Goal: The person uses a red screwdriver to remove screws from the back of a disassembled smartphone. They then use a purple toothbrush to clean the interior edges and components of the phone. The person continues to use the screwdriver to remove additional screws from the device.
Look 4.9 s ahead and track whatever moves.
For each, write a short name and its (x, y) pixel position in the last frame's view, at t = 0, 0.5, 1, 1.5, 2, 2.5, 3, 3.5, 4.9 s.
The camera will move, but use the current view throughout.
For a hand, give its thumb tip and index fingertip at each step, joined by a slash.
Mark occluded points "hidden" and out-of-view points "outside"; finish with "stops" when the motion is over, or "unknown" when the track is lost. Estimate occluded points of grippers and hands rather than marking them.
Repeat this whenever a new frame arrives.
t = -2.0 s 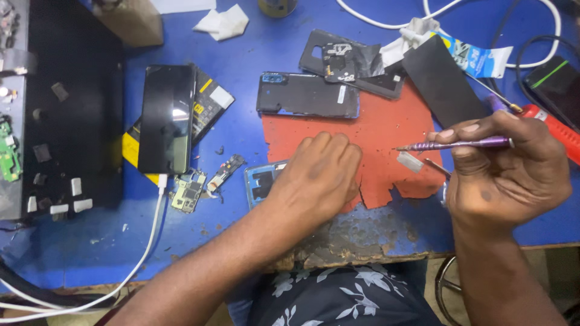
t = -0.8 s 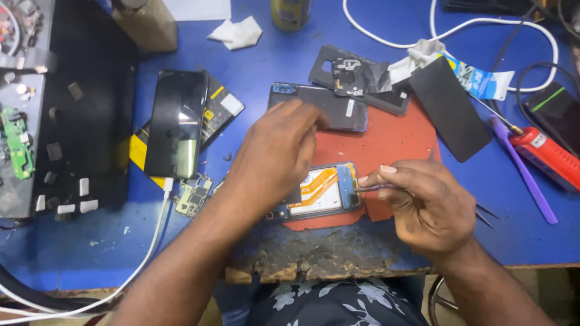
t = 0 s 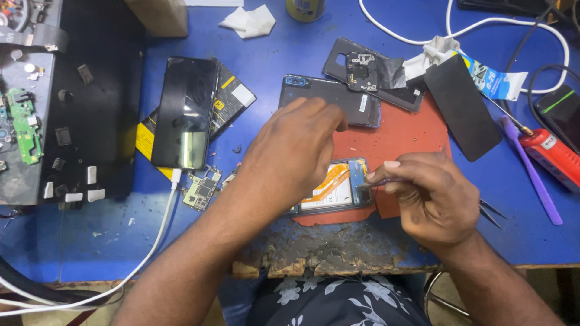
purple precision screwdriver: (382, 181) (365, 179) (377, 187) (375, 187) (372, 184) (376, 184) (385, 177) (387, 167) (365, 163)
left hand: (327, 136)/(338, 125) (342, 176)/(338, 171) (345, 178)/(343, 171) (346, 179)/(346, 173) (345, 179)/(344, 174) (346, 179)/(345, 172) (352, 189)/(353, 178) (337, 159)/(333, 160) (339, 164)/(343, 164)
right hand: (390, 174)/(393, 161) (388, 190)/(363, 182) (401, 188)/(377, 177) (390, 181)/(375, 177) (379, 188)/(372, 168) (388, 181)/(373, 169) (394, 169)/(395, 150) (385, 164)/(386, 141) (388, 173)/(369, 159)

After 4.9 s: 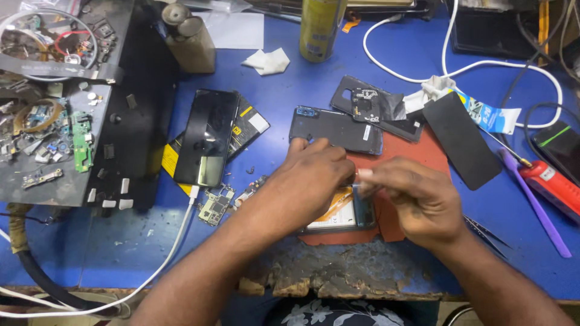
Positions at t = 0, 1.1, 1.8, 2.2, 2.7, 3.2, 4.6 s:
purple precision screwdriver: (364, 184) (371, 189) (395, 182) (394, 182) (382, 202) (379, 191) (379, 192)
left hand: (340, 183)/(344, 184) (349, 192)/(352, 182) (361, 199)/(358, 191) (362, 194)/(360, 186) (344, 166)/(335, 161) (340, 177)/(340, 170) (356, 191)/(348, 179)
right hand: (387, 194)/(367, 179) (390, 195)/(366, 174) (391, 181)/(392, 157) (388, 184)/(388, 159) (387, 204)/(376, 193) (395, 200)/(376, 183) (399, 192)/(378, 172)

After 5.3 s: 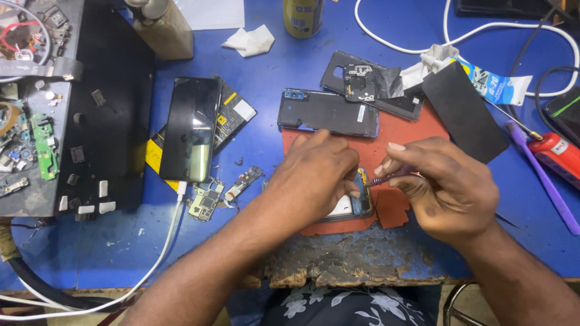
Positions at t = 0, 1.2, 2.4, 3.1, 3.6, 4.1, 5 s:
purple precision screwdriver: (391, 175) (536, 137) (574, 134) (434, 162) (402, 156) (393, 158) (371, 168)
opened blue smartphone with exposed battery: (317, 198) (326, 195) (327, 196) (338, 196) (332, 198) (329, 197) (324, 202)
left hand: (355, 191)/(347, 174) (370, 177)/(372, 171) (415, 150)/(439, 125) (374, 221)/(365, 167) (362, 225)/(359, 168) (360, 228)/(355, 170) (363, 218)/(354, 175)
right hand: (395, 171)/(393, 145) (521, 136)/outside (557, 132)/outside (422, 165)/(443, 134) (397, 157)/(407, 128) (397, 156)/(396, 131) (396, 173)/(365, 158)

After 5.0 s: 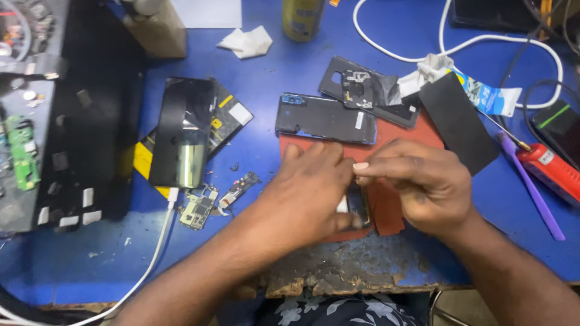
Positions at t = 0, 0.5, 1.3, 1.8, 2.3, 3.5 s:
purple precision screwdriver: (362, 177) (364, 175) (365, 179) (373, 180) (435, 152) (390, 173)
left hand: (353, 225)/(345, 182) (349, 187)/(350, 181) (347, 187)/(348, 184) (350, 187)/(347, 184) (360, 190)/(361, 181) (356, 185)/(350, 180)
right hand: (386, 182)/(357, 167) (394, 176)/(369, 160) (387, 176)/(367, 162) (388, 180)/(372, 159) (432, 146)/(452, 121) (385, 175)/(385, 149)

